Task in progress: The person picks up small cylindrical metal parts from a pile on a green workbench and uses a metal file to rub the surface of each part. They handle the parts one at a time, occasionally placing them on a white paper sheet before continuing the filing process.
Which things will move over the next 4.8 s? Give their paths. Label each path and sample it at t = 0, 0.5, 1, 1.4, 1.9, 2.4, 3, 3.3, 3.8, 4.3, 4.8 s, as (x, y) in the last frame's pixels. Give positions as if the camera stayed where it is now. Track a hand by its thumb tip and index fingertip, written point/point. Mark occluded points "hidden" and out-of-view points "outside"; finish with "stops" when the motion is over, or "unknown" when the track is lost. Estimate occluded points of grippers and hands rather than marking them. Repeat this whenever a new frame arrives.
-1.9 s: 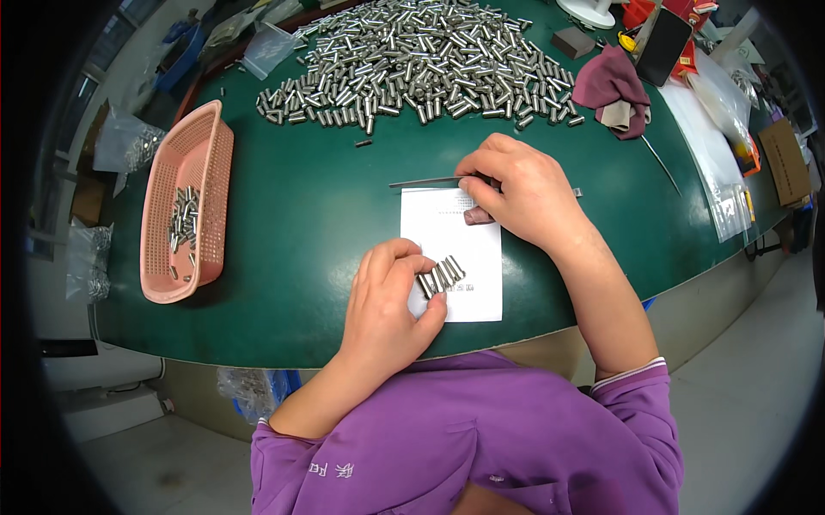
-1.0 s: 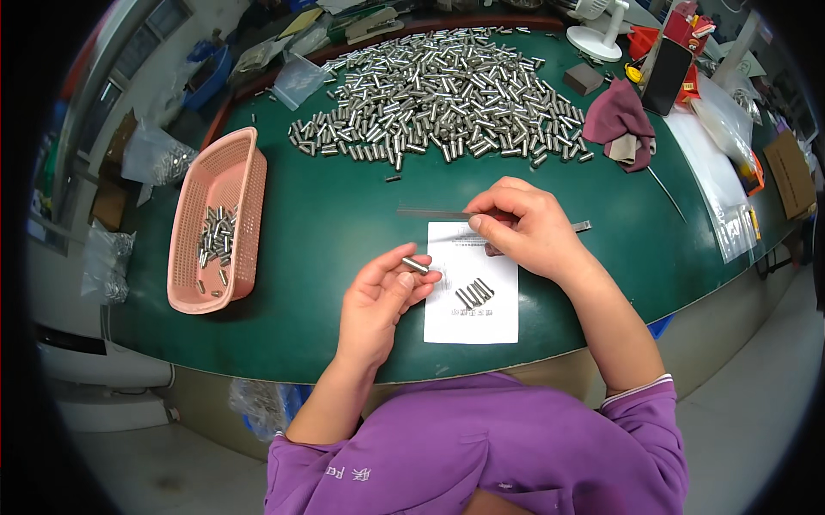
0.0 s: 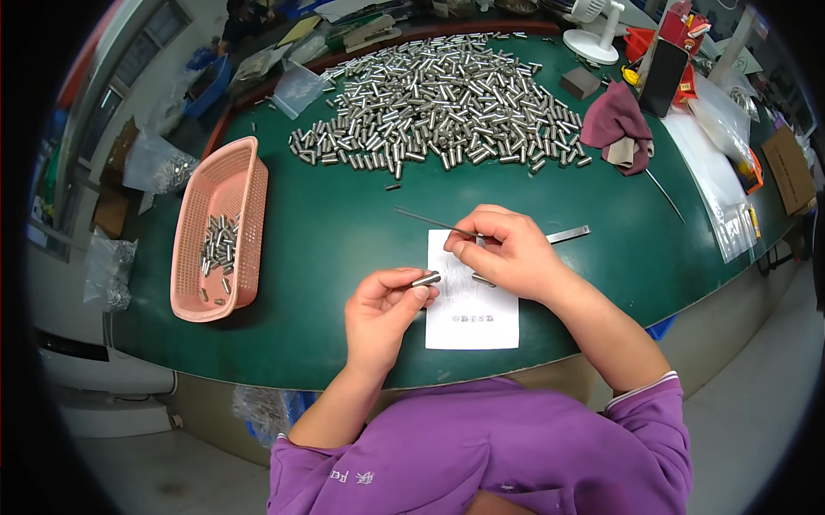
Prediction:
flat metal file with red handle: (454, 229) (443, 261) (456, 254) (455, 263) (432, 278) (477, 245) (444, 272) (453, 267) (469, 248) (432, 285) (448, 268)
right hand: (457, 253)/(454, 244) (448, 285)/(437, 266) (463, 253)/(469, 252) (459, 261)/(468, 260) (449, 270)/(456, 266) (478, 248)/(485, 246) (456, 266)/(464, 263) (461, 264)/(468, 260) (468, 250)/(476, 249) (447, 274)/(454, 270) (453, 267)/(462, 264)

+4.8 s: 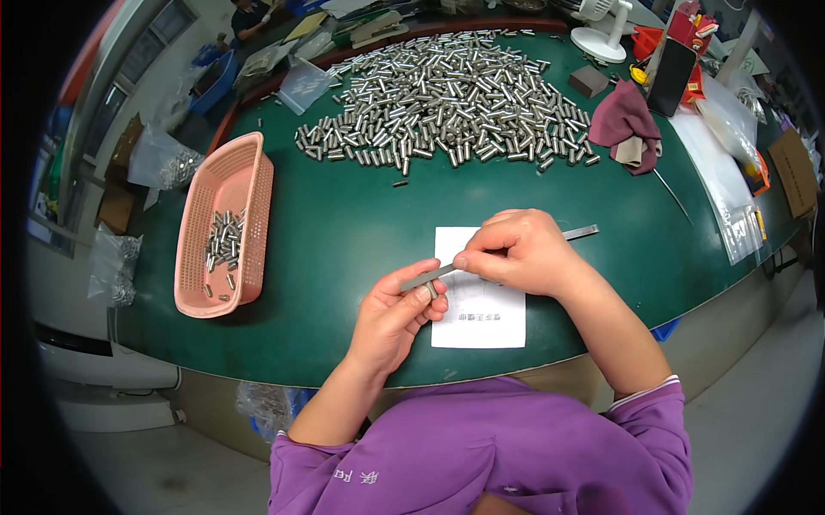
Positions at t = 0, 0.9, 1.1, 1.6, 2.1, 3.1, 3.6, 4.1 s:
flat metal file with red handle: (454, 267) (469, 251) (440, 275) (479, 250) (442, 282) (443, 269) (483, 211) (485, 218)
small steel cylinder: (431, 290) (424, 283) (432, 290) (425, 284) (436, 294) (430, 289) (430, 287) (457, 300)
left hand: (421, 289)/(433, 261) (417, 285)/(419, 259) (425, 288)/(425, 266) (419, 290)/(421, 268) (428, 295)/(432, 272) (419, 289)/(426, 263) (429, 294)/(423, 275) (462, 311)/(452, 296)
right hand: (459, 266)/(468, 262) (474, 251)/(482, 248) (458, 264)/(464, 260) (482, 250)/(488, 247) (461, 270)/(467, 264) (460, 262)/(468, 258) (500, 214)/(489, 205) (524, 278)/(512, 258)

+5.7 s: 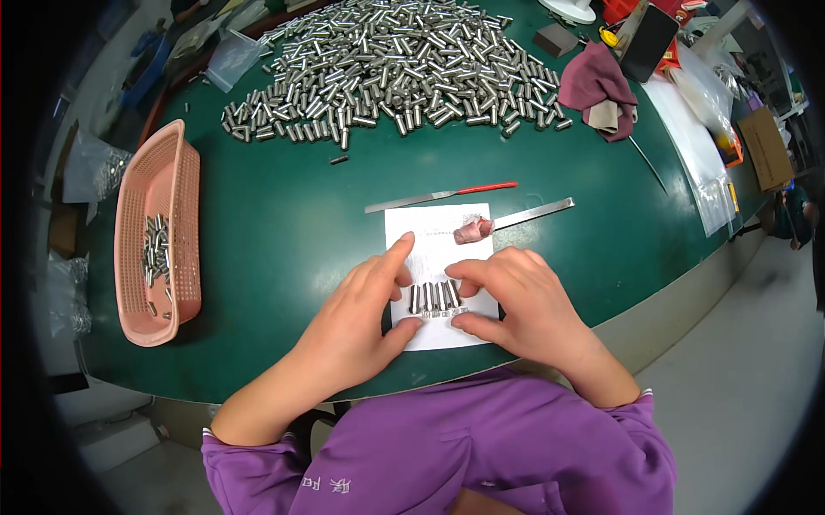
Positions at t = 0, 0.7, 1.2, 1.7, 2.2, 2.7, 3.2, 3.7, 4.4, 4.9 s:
small steel cylinder: (414, 299) (398, 296) (405, 298) (413, 303) (434, 309) stops
small steel cylinder: (427, 297) (410, 297) (414, 297) (423, 298) (438, 301) stops
small steel cylinder: (438, 296) (419, 296) (424, 297) (430, 295) (434, 280) (437, 276) (438, 278) (437, 290) stops
small steel cylinder: (447, 295) (429, 297) (435, 296) (437, 290) (434, 269) (438, 266) (438, 269) (437, 281) (438, 289) (438, 289)
small steel cylinder: (455, 292) (437, 296) (444, 296) (444, 287) (435, 260) (436, 258) (437, 261) (437, 272) (436, 281) (437, 282)
left hand: (408, 323)/(411, 234) (362, 301)/(375, 223) (374, 304)/(386, 231) (394, 307)/(420, 241) (410, 308)/(402, 221) (406, 305)/(408, 219) (402, 307)/(408, 219) (403, 310)/(412, 225) (403, 315)/(416, 229) (401, 317)/(416, 231)
right hand: (465, 317)/(455, 279) (486, 311)/(470, 315) (469, 309)/(471, 296) (459, 303)/(462, 283) (460, 266)/(454, 255) (468, 252)/(458, 244) (467, 258)/(460, 254) (466, 268)/(459, 263) (466, 280)/(457, 274) (466, 281)/(460, 275)

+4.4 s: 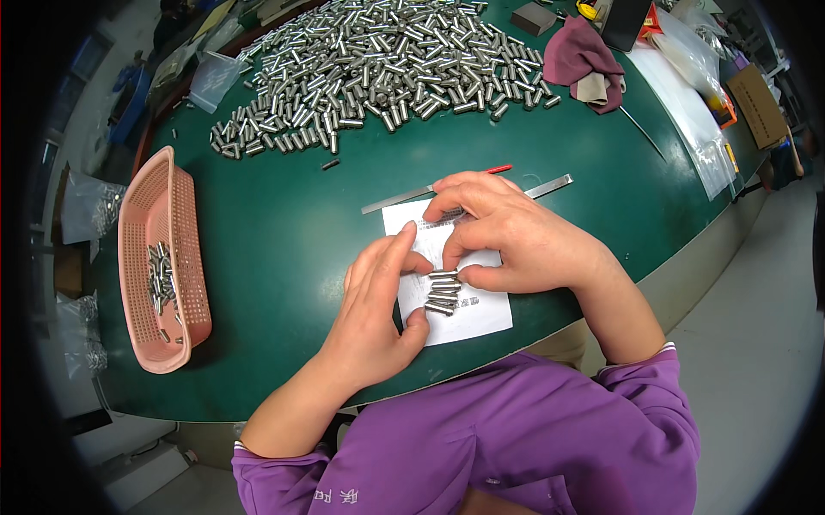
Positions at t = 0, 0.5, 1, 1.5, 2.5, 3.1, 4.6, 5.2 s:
small steel cylinder: (442, 274) (443, 275) (439, 271) (438, 267) (436, 259) (437, 265) (441, 271) (439, 274)
left hand: (413, 312)/(415, 224) (411, 314)/(415, 226) (416, 299)/(423, 246) (414, 272)/(415, 251) (401, 273)/(411, 234) (402, 282)/(419, 234) (409, 304)/(427, 235) (420, 311)/(427, 226)
right hand: (472, 270)/(462, 265) (472, 271)/(466, 266) (463, 268)/(461, 262) (452, 264)/(450, 254) (461, 257)/(466, 252) (466, 258)/(456, 249) (468, 266)/(459, 255) (474, 269)/(455, 264)

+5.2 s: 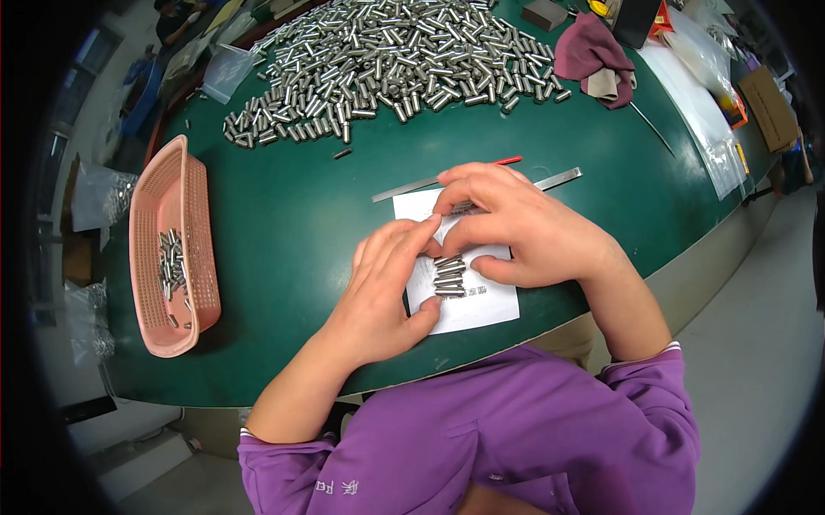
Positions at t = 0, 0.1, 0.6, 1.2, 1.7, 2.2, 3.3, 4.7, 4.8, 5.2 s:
flat metal file with red handle: (436, 180) (436, 180) (436, 180) (436, 180) (449, 176) (453, 149) (446, 201) (436, 207) (415, 221) (414, 219)
small steel cylinder: (450, 276) (450, 277) (451, 276) (436, 247) (423, 233) (414, 228) (407, 234) stops
small steel cylinder: (450, 268) (449, 271) hidden hidden (415, 220) stops
small steel cylinder: (447, 261) hidden hidden hidden (405, 210) stops
left hand: (427, 300)/(437, 215) (429, 300)/(431, 208) (434, 299)/(415, 195) (431, 262)/(424, 218) (418, 243)/(416, 215) (410, 238)/(409, 209) (400, 234)/(396, 217) stops
right hand: (482, 259)/(463, 253) (483, 265)/(455, 263) (476, 278)/(445, 276) (450, 261)/(436, 231) (472, 192)/(464, 165) (472, 158)/(476, 155) (452, 201)/(462, 201) (447, 206)/(457, 202) (438, 209)/(447, 203) (433, 211)/(444, 207)

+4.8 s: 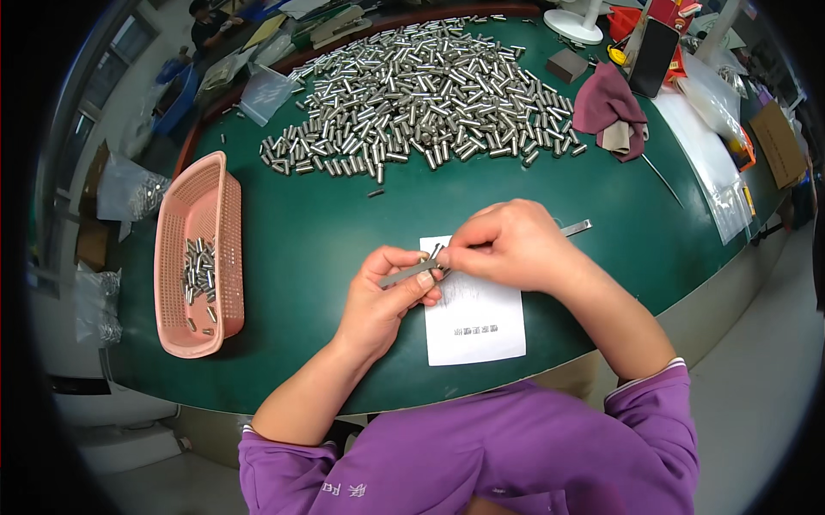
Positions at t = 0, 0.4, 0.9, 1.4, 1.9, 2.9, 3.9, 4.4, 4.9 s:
flat metal file with red handle: (437, 261) (437, 260) (489, 228) (490, 222) (467, 245) (472, 251) (469, 251) (469, 247) (484, 238)
right hand: (459, 253)/(467, 248) (455, 255)/(464, 251) (493, 228)/(502, 226) (490, 225)/(500, 222) (466, 246)/(476, 247) (481, 250)/(486, 246) (480, 251)/(487, 247) (479, 244)/(485, 242) (491, 238)/(498, 235)

